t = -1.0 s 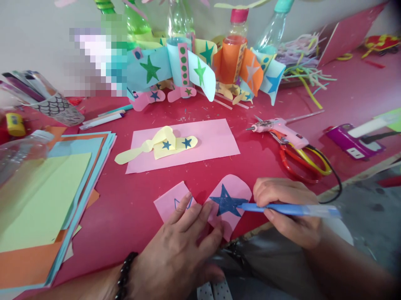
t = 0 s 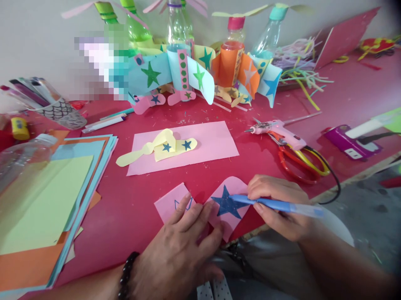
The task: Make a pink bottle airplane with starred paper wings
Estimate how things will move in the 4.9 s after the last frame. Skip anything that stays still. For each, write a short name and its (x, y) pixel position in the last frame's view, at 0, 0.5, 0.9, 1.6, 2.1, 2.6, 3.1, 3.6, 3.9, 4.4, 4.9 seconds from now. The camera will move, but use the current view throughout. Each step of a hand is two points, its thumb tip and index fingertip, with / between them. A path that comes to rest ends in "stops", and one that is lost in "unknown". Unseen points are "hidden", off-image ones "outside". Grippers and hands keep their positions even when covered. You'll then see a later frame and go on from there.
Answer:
blue marker pen: (277, 205) (275, 207) (276, 183) (258, 189) (293, 184) (305, 182) (292, 182) (273, 182) stops
pink paper wing with solid blue star: (228, 205) (228, 205) (232, 207) (233, 215) (236, 194) (239, 196) stops
pink paper wing with outlined blue star: (178, 208) (178, 208) (178, 208) (183, 228) (193, 215) (197, 224) stops
left hand: (225, 277)/(222, 226) (224, 276)/(222, 227) (213, 244)/(221, 224) (222, 284)/(225, 266) (243, 273)/(245, 245) (263, 277)/(260, 240) (231, 183)/(228, 171) (223, 186)/(227, 180) (228, 187)/(228, 187) (231, 186)/(229, 185) (231, 187)/(230, 185)
right hand: (255, 207)/(251, 206) (256, 208)/(252, 207) (260, 183)/(251, 169) (250, 192)/(245, 185) (269, 189)/(273, 177) (292, 176)/(272, 165) (285, 178)/(262, 172) (258, 179)/(257, 182) (256, 179)/(255, 182) (255, 179)/(253, 181) (256, 178)/(252, 179)

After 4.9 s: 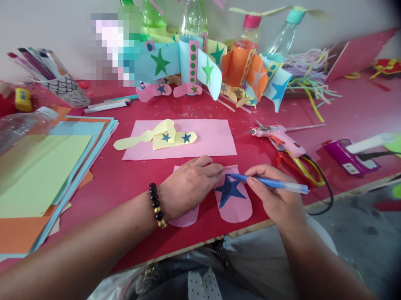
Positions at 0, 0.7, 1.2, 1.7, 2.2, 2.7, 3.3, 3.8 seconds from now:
blue marker pen: (268, 182) (270, 183) (289, 174) (293, 177) (291, 177) (288, 177) (272, 192) (221, 157)
pink paper wing with solid blue star: (232, 193) (232, 193) (232, 193) (227, 189) (114, 189) (112, 193) stops
pink paper wing with outlined blue star: (185, 213) (185, 213) (185, 213) (185, 213) (185, 213) (185, 213) (184, 197) (180, 189)
left hand: (224, 184)/(223, 182) (225, 184)/(223, 182) (216, 179)/(217, 179) (220, 166)/(217, 157) (80, 165)/(88, 152) (94, 181)/(93, 162) (198, 264)/(195, 222) (198, 265)/(199, 209)
right hand: (250, 177)/(247, 179) (249, 177)/(247, 178) (273, 167)/(269, 166) (282, 169)/(276, 168) (277, 170)/(272, 166) (275, 169)/(267, 165) (254, 189)/(247, 177) (202, 159)/(196, 158)

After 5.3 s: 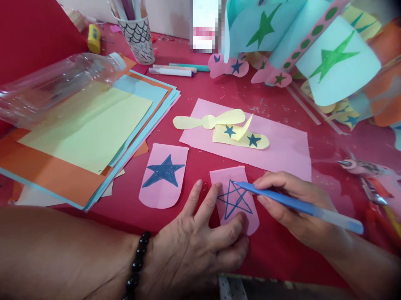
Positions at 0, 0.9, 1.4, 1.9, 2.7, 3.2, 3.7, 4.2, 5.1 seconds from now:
right hand: (259, 194)/(257, 189) (262, 197)/(259, 193) (258, 197)/(254, 192) (260, 202)/(255, 199) (260, 200)/(257, 196) (261, 197)/(257, 191) (261, 201)/(258, 200) (261, 200)/(258, 197) (263, 200)/(261, 199)

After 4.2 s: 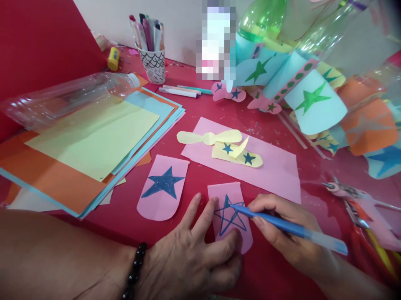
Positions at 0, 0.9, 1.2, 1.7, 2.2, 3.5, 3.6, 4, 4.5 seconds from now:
blue marker pen: (288, 227) (290, 228) (290, 228) (291, 224) (294, 226) (289, 229) (290, 229) (294, 229) (294, 237)
left hand: (222, 274)/(242, 258) (223, 282)/(244, 260) (223, 280)/(244, 260) (225, 286)/(244, 260) (225, 289)/(245, 259) (223, 282)/(243, 258) (223, 284)/(243, 258) (222, 291)/(245, 260) (222, 294)/(245, 258)
right hand: (255, 217)/(252, 214) (257, 217)/(255, 216) (257, 217)/(253, 216) (258, 214)/(254, 213) (259, 214)/(257, 215) (255, 218)/(252, 217) (256, 216)/(254, 215) (258, 215)/(256, 214) (257, 226)/(256, 221)

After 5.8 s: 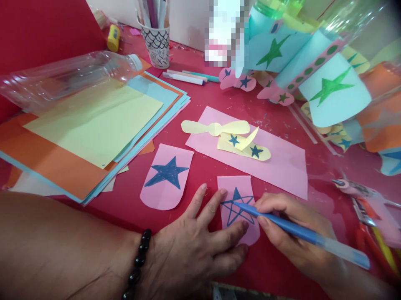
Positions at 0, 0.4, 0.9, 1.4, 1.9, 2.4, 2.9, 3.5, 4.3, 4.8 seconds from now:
blue marker pen: (301, 232) (293, 237) (299, 235) (296, 237) (300, 235) (296, 237) (303, 237) (302, 237) (302, 238) (319, 226)
right hand: (262, 217)/(261, 216) (256, 223)/(252, 220) (260, 216)/(259, 215) (257, 220)/(257, 220) (261, 218)/(260, 217) (257, 219)/(257, 219) (264, 218)/(263, 219) (263, 220)/(262, 220) (262, 220)/(262, 221) (276, 210)/(272, 210)

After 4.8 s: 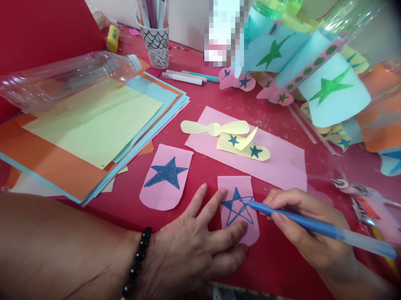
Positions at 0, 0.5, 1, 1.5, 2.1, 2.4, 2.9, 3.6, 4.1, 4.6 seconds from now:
blue marker pen: (318, 226) (323, 222) (313, 241) (305, 248) (312, 238) (311, 245) (311, 237) (309, 242) (315, 238) (313, 237)
left hand: (223, 288)/(248, 249) (217, 287)/(248, 251) (223, 281)/(246, 254) (227, 272)/(246, 254) (225, 268)/(245, 253) (225, 267)/(244, 252) (225, 272)/(245, 254) (227, 268)/(245, 252) (226, 273)/(245, 253) (225, 273)/(245, 252)
right hand: (275, 210)/(272, 210) (278, 209)/(275, 207) (269, 226)/(269, 228) (266, 234)/(263, 237) (267, 221)/(265, 222) (268, 231)/(266, 234) (267, 223)/(266, 223) (267, 229)/(265, 232) (269, 223)/(267, 224) (268, 222)/(267, 223)

